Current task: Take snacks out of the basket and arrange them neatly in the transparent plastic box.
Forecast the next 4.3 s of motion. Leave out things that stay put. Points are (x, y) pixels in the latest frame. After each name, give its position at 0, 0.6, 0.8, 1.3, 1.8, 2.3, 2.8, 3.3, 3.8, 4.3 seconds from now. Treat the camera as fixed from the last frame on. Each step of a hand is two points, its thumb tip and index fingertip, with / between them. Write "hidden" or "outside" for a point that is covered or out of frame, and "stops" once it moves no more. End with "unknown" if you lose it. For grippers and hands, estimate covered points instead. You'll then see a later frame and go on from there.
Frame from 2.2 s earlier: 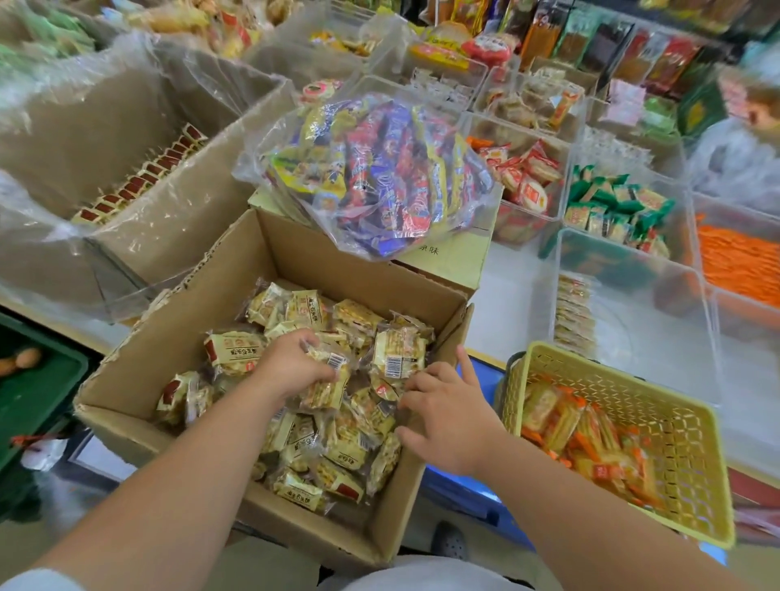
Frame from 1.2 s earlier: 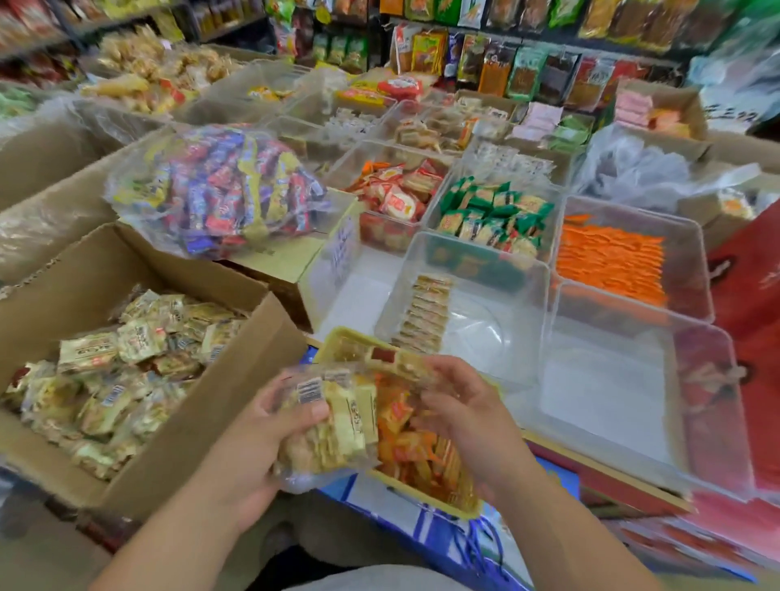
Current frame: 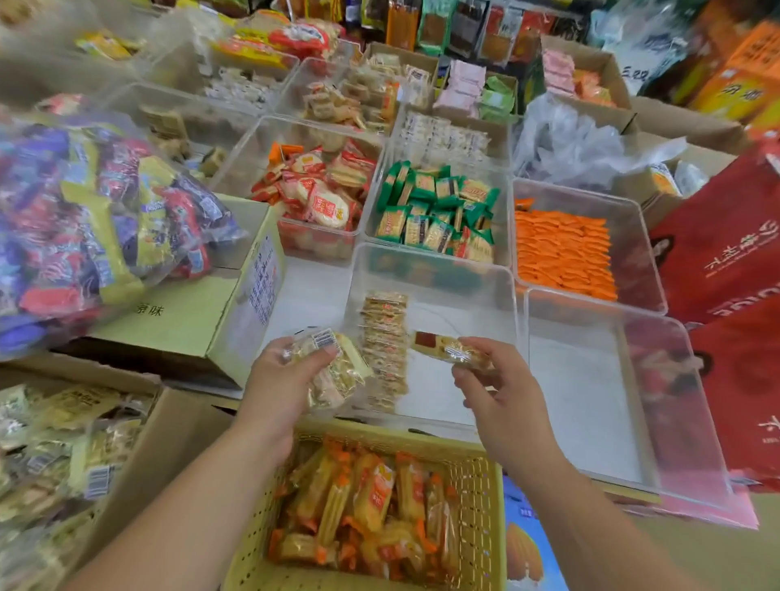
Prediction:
pale yellow cracker packet: (448, 350) (380, 286) (377, 288) (378, 287) (385, 290) stops
pale yellow cracker packet: (331, 369) (336, 356) (337, 356) (338, 342) (360, 361) (424, 368) (407, 351) (450, 318) (413, 260) (381, 279)
pale yellow cracker packet: hidden hidden hidden hidden hidden (386, 408) (374, 383) (395, 323) (389, 328) (378, 323)
left hand: (341, 343)/(309, 330) (343, 339)/(321, 323) (341, 345)/(324, 329) (341, 321)/(314, 314) (350, 317)/(349, 328) (404, 371)/(387, 355) (416, 378)/(388, 356) (407, 320)/(399, 289) (402, 320)/(393, 298) (380, 313)/(382, 278)
right hand: (457, 370)/(458, 344) (387, 279)/(387, 274) (380, 279)/(381, 281) (381, 291)/(386, 275) (390, 383)/(364, 338) (448, 364)/(430, 379) (394, 419)/(410, 346) (452, 330)/(450, 314) (416, 267)/(411, 256) (387, 286)/(383, 280)

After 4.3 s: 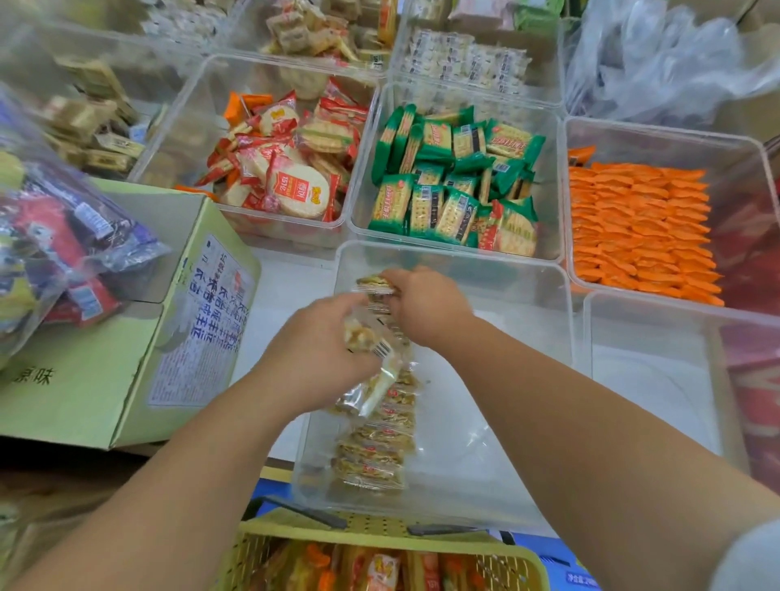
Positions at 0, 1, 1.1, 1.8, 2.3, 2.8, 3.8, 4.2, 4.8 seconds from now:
pale yellow cracker packet: (369, 366) (331, 402) (332, 402) (333, 404) (320, 409) (320, 434) outside (470, 461) (432, 474)
left hand: (372, 353)/(374, 296) (344, 371)/(323, 306) (343, 372)/(322, 308) (343, 377)/(323, 307) (329, 383)/(304, 330) (300, 407)/(291, 381) (434, 580)/(408, 573) (386, 514)/(342, 450) (362, 501)/(304, 426)
right hand: (387, 295)/(382, 283) (369, 270)/(402, 297) (368, 269)/(402, 297) (414, 283)/(393, 296) (428, 323)/(424, 347) (399, 398)/(413, 347) outside/(429, 547) (497, 474)/(479, 441) (445, 479)/(425, 461)

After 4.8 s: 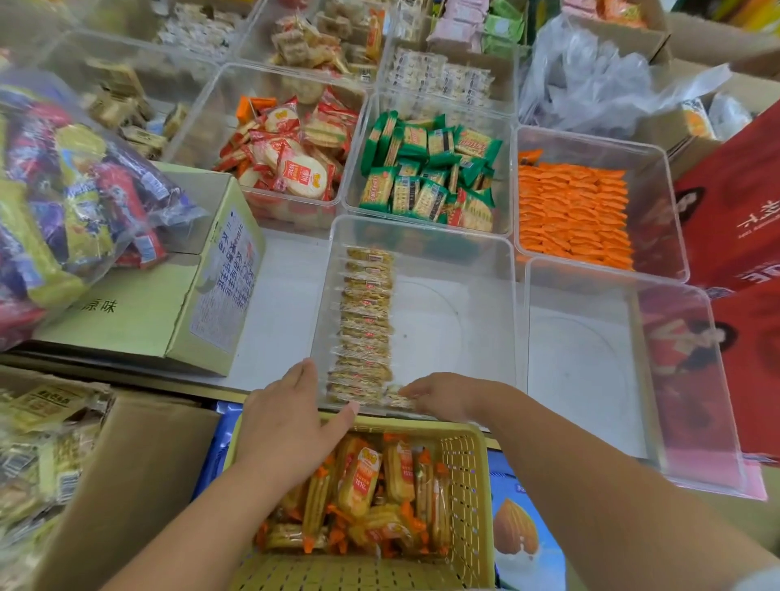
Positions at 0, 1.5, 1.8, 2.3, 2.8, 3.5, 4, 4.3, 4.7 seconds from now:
pale yellow cracker packet: hidden hidden hidden hidden (14, 589) outside (446, 533) (435, 519) (417, 428)
pale yellow cracker packet: hidden hidden hidden hidden hidden outside outside outside (375, 508)
pale yellow cracker packet: hidden hidden hidden hidden hidden outside outside (339, 560) (352, 441)
left hand: (355, 397)/(309, 353) outside (22, 556)/(17, 558) (63, 533)/(27, 514) (20, 560)/outside outside outside/(306, 564) outside/(310, 481) (382, 448)/(328, 393)
right hand: (418, 398)/(403, 391) outside outside outside outside outside (487, 557)/(457, 550) (463, 525)/(490, 511) (422, 492)/(424, 426)

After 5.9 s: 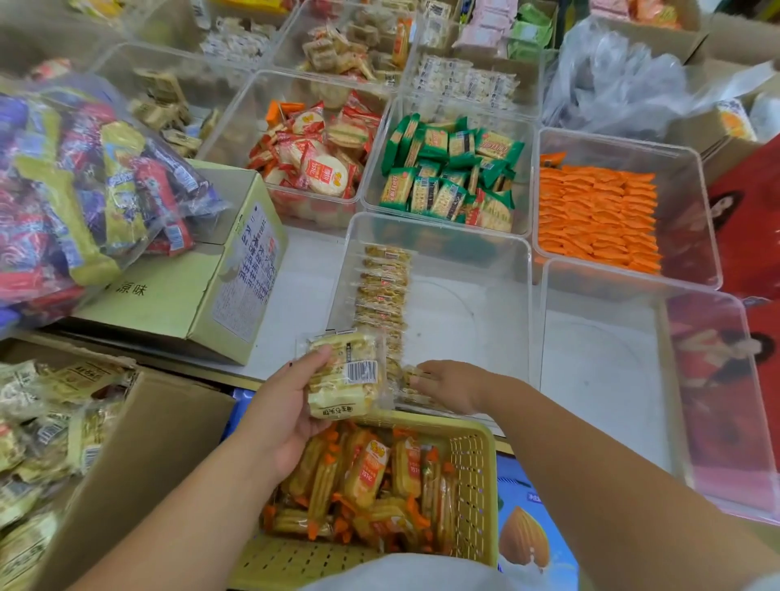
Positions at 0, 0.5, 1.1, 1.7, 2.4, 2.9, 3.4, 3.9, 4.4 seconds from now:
pale yellow cracker packet: (345, 381) (384, 417) (438, 442) (412, 413) (419, 368) (427, 362) stops
pale yellow cracker packet: (341, 350) (373, 379) (397, 428) (371, 428) (355, 400) (359, 389) (423, 419) (426, 398) (428, 344)
left hand: (332, 352)/(341, 355) (379, 376)/(382, 366) (413, 418)/(400, 379) (339, 356)/(378, 377) (323, 373)/(344, 373) (333, 386)/(359, 381) (396, 392)/(411, 389) (390, 359)/(402, 380) (373, 384)/(322, 324)
right hand: (410, 377)/(421, 363) (394, 482)/(385, 362) (465, 410)/(449, 419) (446, 421)/(425, 382) (427, 362)/(420, 351) (411, 409)/(394, 336) (451, 404)/(435, 414) (446, 425)/(427, 376) (436, 350)/(428, 333)

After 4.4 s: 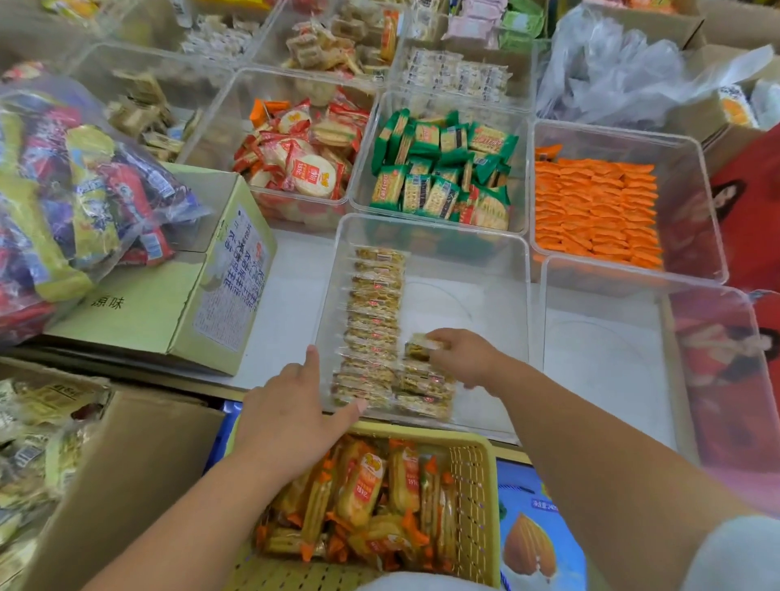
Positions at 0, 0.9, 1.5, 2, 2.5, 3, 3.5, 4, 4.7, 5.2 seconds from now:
bunch of yellow cracker packets: hidden hidden hidden outside outside outside outside outside (5, 431) (3, 450)
left hand: (365, 396)/(312, 332) (363, 396)/(312, 334) (307, 487)/(270, 412) outside outside outside outside outside outside/(35, 379) outside/(44, 393)
right hand: (433, 355)/(424, 337) (412, 349)/(412, 335) (416, 391)/(427, 336) outside outside/(3, 567) outside/(16, 541) (16, 485)/(53, 420) (36, 484)/(79, 437) (35, 477)/(71, 442) (55, 490)/(69, 440)

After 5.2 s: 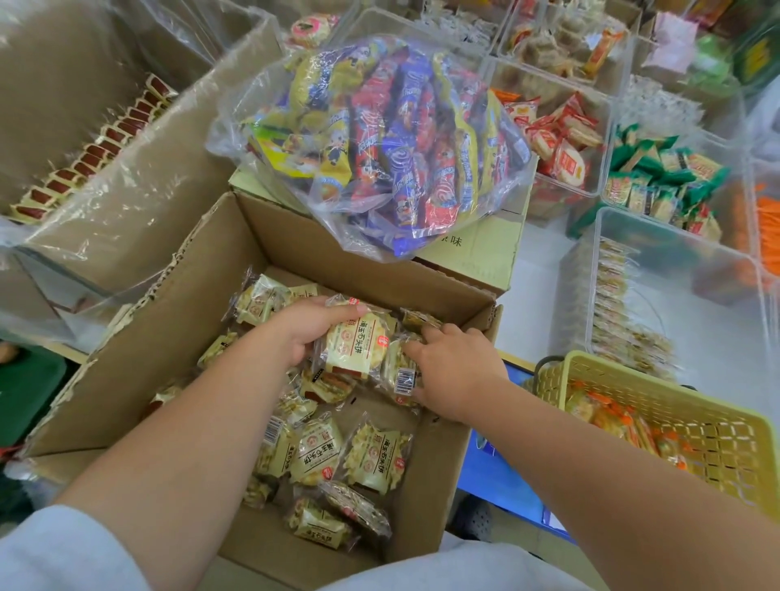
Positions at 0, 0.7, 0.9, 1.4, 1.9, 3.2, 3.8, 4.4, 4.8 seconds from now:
bunch of yellow cracker packets: (353, 341) (357, 346) (316, 359) (259, 449) (284, 448) outside outside (682, 332) (670, 328)
pale yellow cracker packet: (401, 369) (398, 399) (393, 412) (385, 428) (411, 368) outside (736, 373) (657, 307) (620, 327)
left hand: (377, 307)/(344, 305) (375, 314)/(347, 309) (326, 327)/(305, 298) (268, 422)/(246, 397) (277, 418)/(241, 377) outside/(778, 420) outside/(771, 319) (685, 319)/(647, 298) (669, 315)/(639, 299)
right hand: (411, 381)/(406, 345) (419, 374)/(428, 362) (419, 378)/(428, 366) (380, 420)/(378, 385) (454, 395)/(428, 367) outside outside/(774, 371) (695, 315)/(677, 302) (654, 332)/(623, 317)

